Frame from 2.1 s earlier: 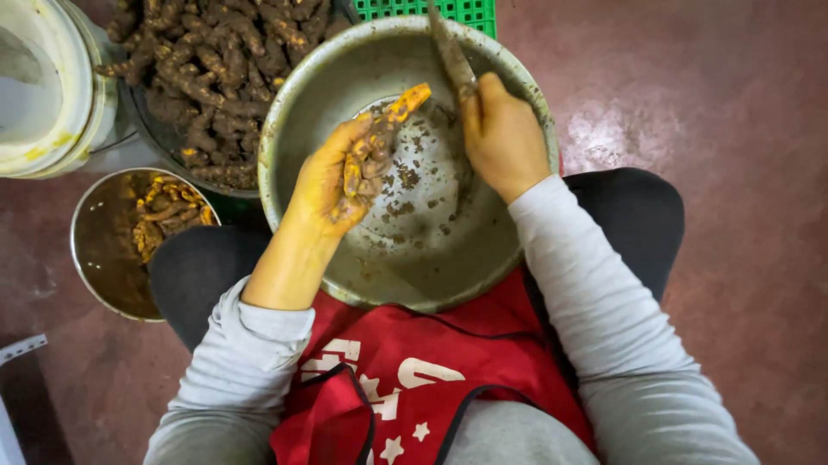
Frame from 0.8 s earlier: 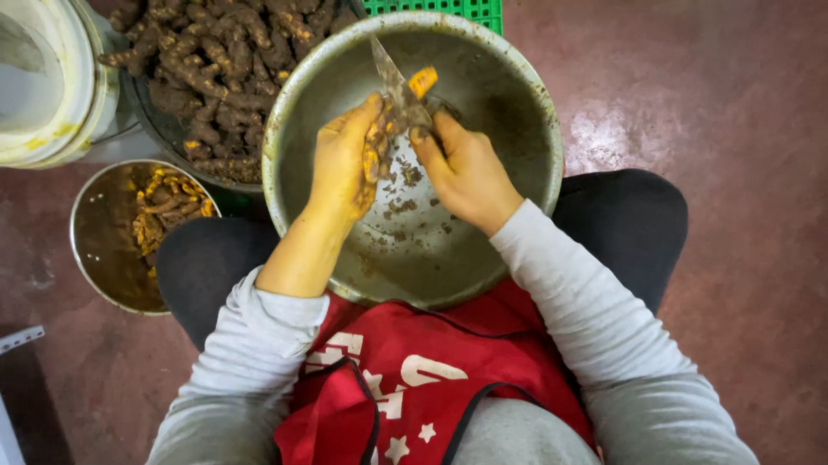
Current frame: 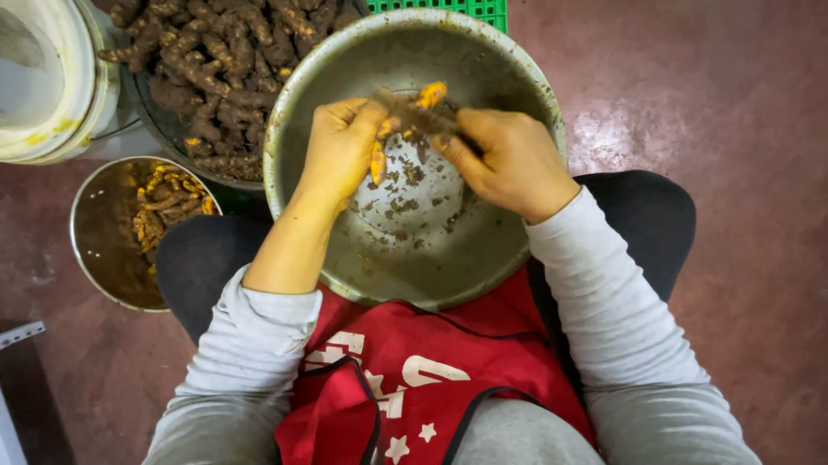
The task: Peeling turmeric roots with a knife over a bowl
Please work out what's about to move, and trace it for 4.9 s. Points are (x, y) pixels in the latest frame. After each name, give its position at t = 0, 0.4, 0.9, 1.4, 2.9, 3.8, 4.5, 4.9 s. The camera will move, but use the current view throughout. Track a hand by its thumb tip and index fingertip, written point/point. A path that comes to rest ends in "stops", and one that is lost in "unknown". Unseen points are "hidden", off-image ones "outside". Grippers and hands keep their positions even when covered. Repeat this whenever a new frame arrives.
small kitchen knife: (432, 123) (427, 113) (428, 130) (423, 117) (431, 101) (445, 114) (442, 110) (464, 90)
branched turmeric root: (400, 123) (403, 127) (396, 120) (400, 120) (404, 101) (425, 116) (423, 112) (408, 112)
left hand: (381, 102)/(388, 129) (388, 102)/(395, 133) (385, 87)/(394, 129) (381, 92)/(396, 117) (379, 89)/(412, 93) (406, 121)/(416, 92) (400, 122)/(418, 101) (388, 109)/(412, 113)
right hand: (440, 142)/(464, 146) (437, 141)/(462, 145) (443, 145)/(467, 155) (436, 140)/(455, 151) (417, 134)/(432, 131) (414, 141)/(423, 124) (418, 124)/(428, 141) (451, 117)/(459, 127)

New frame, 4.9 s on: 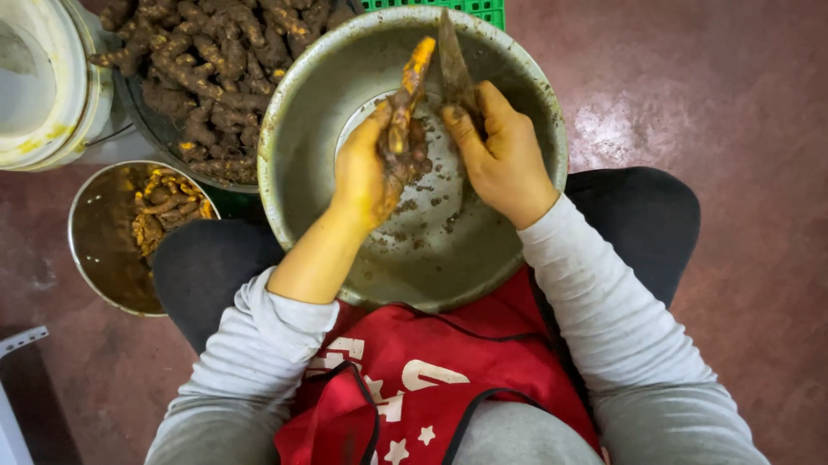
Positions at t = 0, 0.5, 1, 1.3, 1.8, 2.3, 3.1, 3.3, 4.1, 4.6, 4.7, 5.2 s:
small kitchen knife: (461, 88) (434, 123) (475, 111) (443, 119) (428, 137) (425, 154) (424, 153) (425, 158) (424, 151) (452, 113) (445, 110) (442, 122)
branched turmeric root: (404, 110) (405, 136) (391, 135) (402, 138) (378, 130) (396, 145) (393, 140) (392, 136) (392, 138) (400, 117) stops
left hand: (384, 107)/(408, 111) (394, 110)/(407, 132) (383, 114)/(402, 123) (391, 112)/(410, 116) (359, 77)/(402, 85) (403, 103)/(424, 121) (394, 95)/(399, 114) (388, 92)/(392, 113) (387, 91)/(396, 101) (406, 158)/(413, 99) (407, 160)/(419, 109) (400, 157)/(414, 88)
right hand: (448, 115)/(455, 125) (442, 140)/(451, 137) (475, 98)/(476, 94) (431, 140)/(436, 107) (437, 145)/(448, 155) (406, 184)/(448, 160) (400, 177)/(450, 153) (411, 165)/(449, 157) (402, 167)/(447, 160) (452, 121)/(473, 137) (446, 124)/(468, 132) (444, 135)/(460, 140)

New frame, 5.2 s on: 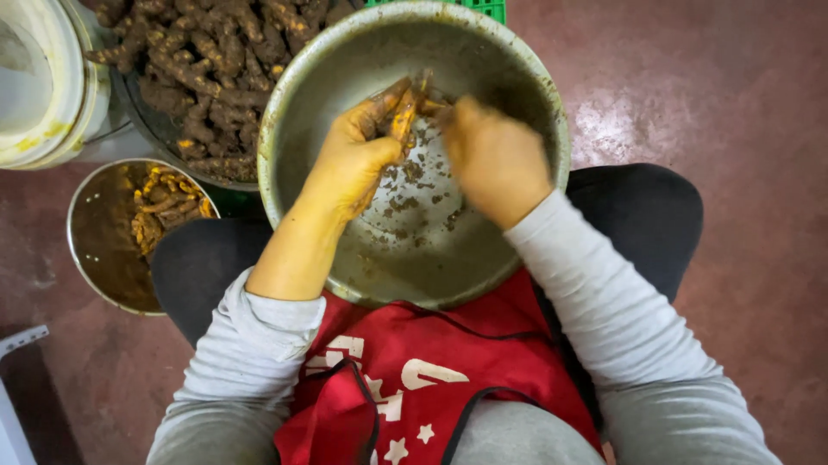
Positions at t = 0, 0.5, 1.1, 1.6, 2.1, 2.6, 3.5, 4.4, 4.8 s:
small kitchen knife: (444, 119) (432, 135) (421, 131) (419, 139) (422, 121) (415, 128) (425, 109) (450, 143) (418, 140)
left hand: (402, 154)/(415, 85) (400, 147)/(399, 80) (397, 153)/(376, 72) (394, 152)/(376, 71) (396, 150)/(375, 69) (398, 152)/(356, 73) (395, 162)/(352, 62) (425, 145)/(394, 93) (404, 145)/(396, 98)
right hand: (445, 132)/(462, 137) (432, 143)/(449, 144) (425, 149)/(443, 144) (418, 152)/(432, 150) (420, 133)/(435, 68) (420, 136)/(438, 68) (423, 119)/(434, 74) (445, 107)/(431, 119) (424, 150)/(430, 140)

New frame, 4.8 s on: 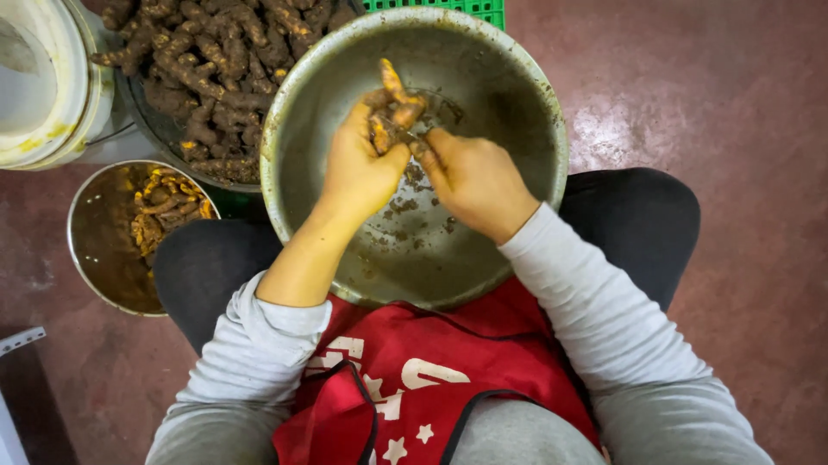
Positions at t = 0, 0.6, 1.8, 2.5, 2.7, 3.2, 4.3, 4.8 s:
small kitchen knife: (418, 143) (443, 99) (459, 70) (430, 113) (453, 95) (454, 135) (452, 105) (439, 124)
branched turmeric root: (397, 112) (386, 115) (381, 130) (393, 120) (392, 127) (421, 150) (388, 104) (397, 113)
left hand: (404, 148)/(396, 102) (395, 147)/(386, 119) (370, 108)/(401, 111) (409, 128)/(394, 123) (407, 143)/(395, 126) (419, 174)/(416, 151) (400, 115)/(393, 108) (352, 92)/(407, 98)
right hand: (424, 153)/(429, 143) (447, 114)/(450, 119) (458, 82)/(463, 107) (434, 120)/(440, 134) (450, 113)/(456, 124) (446, 138)/(451, 143) (454, 125)/(471, 131) (435, 152)/(449, 149)

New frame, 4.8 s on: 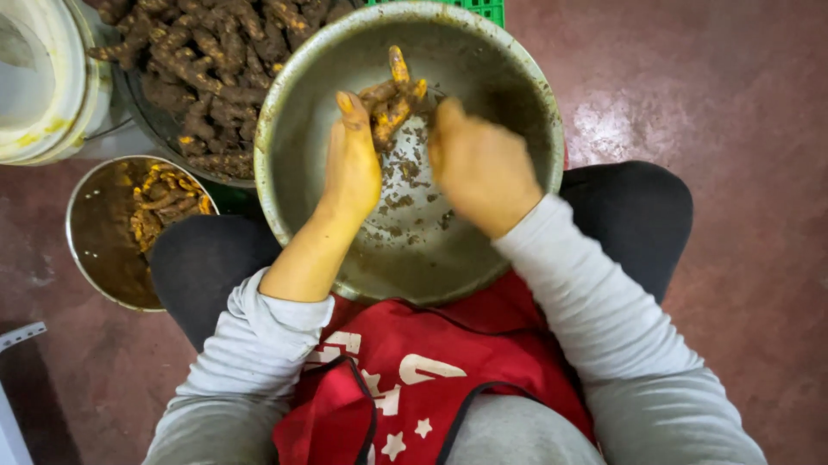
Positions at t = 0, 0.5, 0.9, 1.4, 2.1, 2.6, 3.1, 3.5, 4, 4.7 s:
small kitchen knife: (435, 115) (416, 138) (429, 120) (416, 145) (400, 150) (411, 123) (398, 171) (398, 165) (402, 125) (398, 133)
branched turmeric root: (392, 103) (394, 99) (394, 93) (403, 95) (376, 101) (379, 101) (374, 103) (373, 101) (374, 105) (373, 109)
left hand: (345, 80)/(402, 88) (353, 77)/(401, 87) (353, 78)/(404, 77) (379, 83)/(409, 96) (353, 69)/(389, 85) (360, 67)/(387, 69) (347, 66)/(393, 80) (343, 57)/(393, 75) (345, 65)/(387, 72) (359, 64)/(389, 67)
right hand: (431, 144)/(445, 141) (429, 159)/(440, 153) (431, 148)/(446, 147) (413, 158)/(423, 171) (411, 165)/(427, 159) (413, 148)/(432, 147) (394, 174)/(411, 162) (401, 176)/(418, 168) (402, 157)/(419, 149) (400, 152)/(416, 145)

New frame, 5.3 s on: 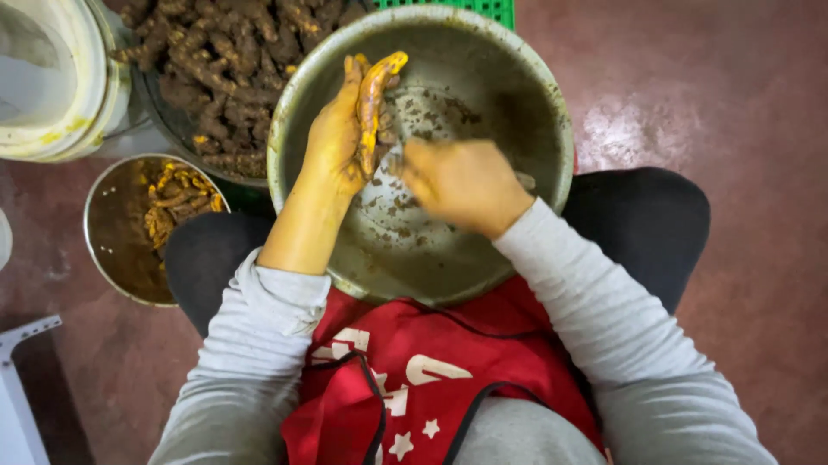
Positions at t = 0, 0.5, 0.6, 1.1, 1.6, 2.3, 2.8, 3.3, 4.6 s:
small kitchen knife: (401, 163) (454, 154) (459, 159) (496, 141) (468, 157) (463, 163) (464, 156) (440, 129) (409, 148)
branched turmeric root: (371, 105) (326, 96) (235, 118) (139, 235) hidden hidden hidden hidden hidden
knobby brown turmeric root: hidden hidden hidden hidden hidden hidden (166, 90) (393, 124) (393, 120)
left hand: (352, 59)/(386, 68) (298, 75)/(321, 67) (205, 68)/(208, 68) (121, 212)/(112, 239) (234, 65)/(206, 32) (257, 45)/(227, 25) (158, 9)/(139, 5) (371, 81)/(402, 84) (334, 75)/(407, 77)
right hand: (404, 171)/(422, 163) (444, 176)/(465, 159) (457, 182)/(476, 164) (483, 169)/(512, 149) (464, 188)/(484, 167) (456, 195)/(474, 169) (459, 187)/(472, 156) (430, 148)/(455, 148) (413, 158)/(424, 155)

